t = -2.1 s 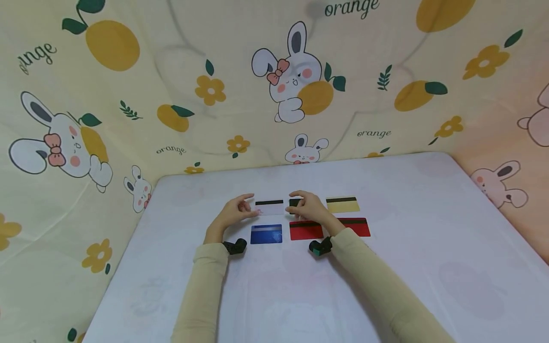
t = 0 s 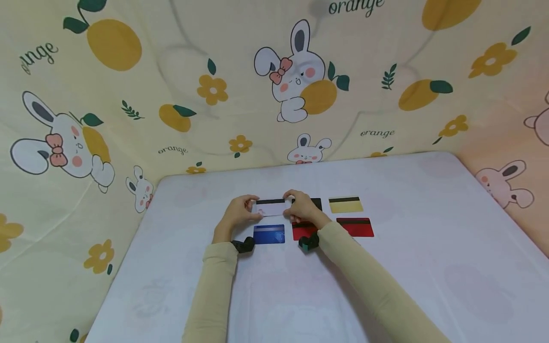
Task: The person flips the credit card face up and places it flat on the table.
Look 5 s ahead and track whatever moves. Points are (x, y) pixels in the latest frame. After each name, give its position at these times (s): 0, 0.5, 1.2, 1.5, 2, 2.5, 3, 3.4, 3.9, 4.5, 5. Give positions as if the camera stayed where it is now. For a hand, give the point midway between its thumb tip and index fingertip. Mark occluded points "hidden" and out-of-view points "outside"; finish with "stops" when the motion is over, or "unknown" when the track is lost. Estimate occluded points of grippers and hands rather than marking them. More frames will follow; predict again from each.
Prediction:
left hand: (266, 209) (265, 206) (262, 205) (262, 204) (263, 204) (267, 203) (272, 204) (277, 204) (279, 206) (274, 203) (273, 198)

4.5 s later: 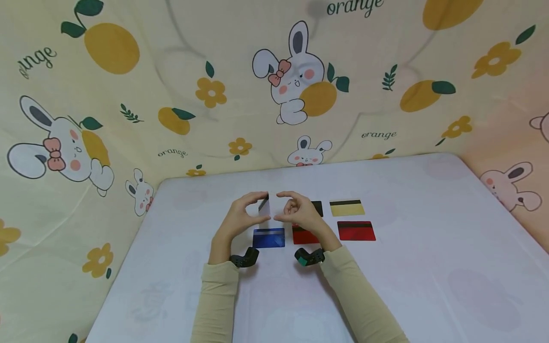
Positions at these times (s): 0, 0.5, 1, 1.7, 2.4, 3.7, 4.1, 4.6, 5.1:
left hand: (274, 206) (272, 201) (271, 200) (266, 198) (266, 197) (261, 207) (262, 210) stops

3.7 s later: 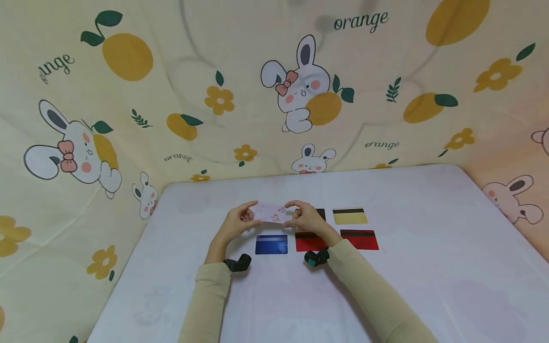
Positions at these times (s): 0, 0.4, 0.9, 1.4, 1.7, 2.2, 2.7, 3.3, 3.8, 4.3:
left hand: (265, 212) (266, 215) (267, 216) (267, 218) (267, 218) (266, 216) (266, 224) (265, 240) stops
right hand: (289, 217) (289, 218) (289, 218) (289, 218) (289, 218) (289, 218) (290, 224) (289, 237) (288, 241) (288, 244)

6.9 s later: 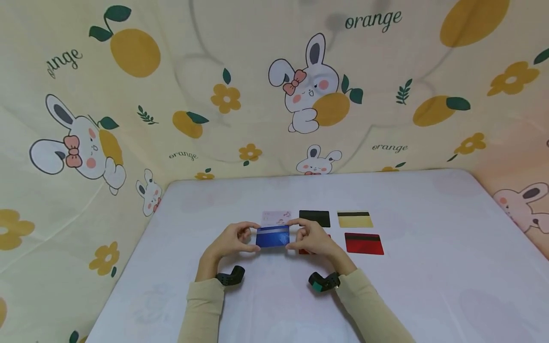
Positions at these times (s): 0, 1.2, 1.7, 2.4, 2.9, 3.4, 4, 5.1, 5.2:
left hand: (265, 239) (270, 232) (279, 232) (285, 235) (285, 233) (283, 230) (284, 227) (281, 223) (280, 223)

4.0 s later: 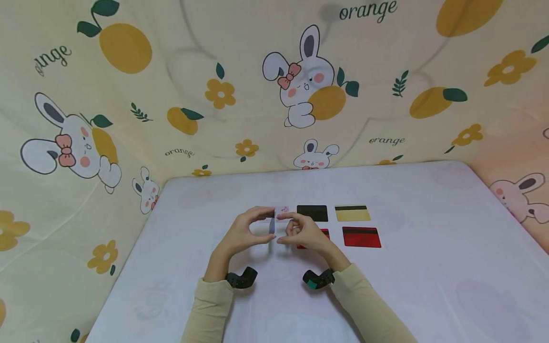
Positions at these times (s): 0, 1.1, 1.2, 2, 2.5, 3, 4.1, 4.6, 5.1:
blue VIP card: (272, 225) (272, 223) (273, 224) (272, 223) (272, 223) (271, 225) (273, 234) stops
left hand: (281, 223) (278, 219) (277, 219) (272, 218) (271, 219) (264, 223) (265, 235) stops
right hand: (283, 229) (279, 235) (279, 235) (284, 232) (285, 231) (289, 230) (292, 234) stops

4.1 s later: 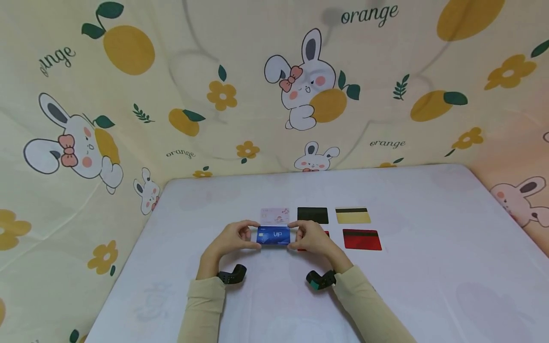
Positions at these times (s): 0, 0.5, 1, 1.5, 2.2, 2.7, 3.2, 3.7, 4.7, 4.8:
left hand: (266, 237) (266, 238) (266, 239) (266, 240) (265, 240) (265, 238) (276, 224) (289, 219) (307, 216) (307, 215)
right hand: (293, 236) (292, 238) (293, 239) (292, 239) (293, 239) (292, 239) (301, 231) (316, 224) (330, 214) (330, 214)

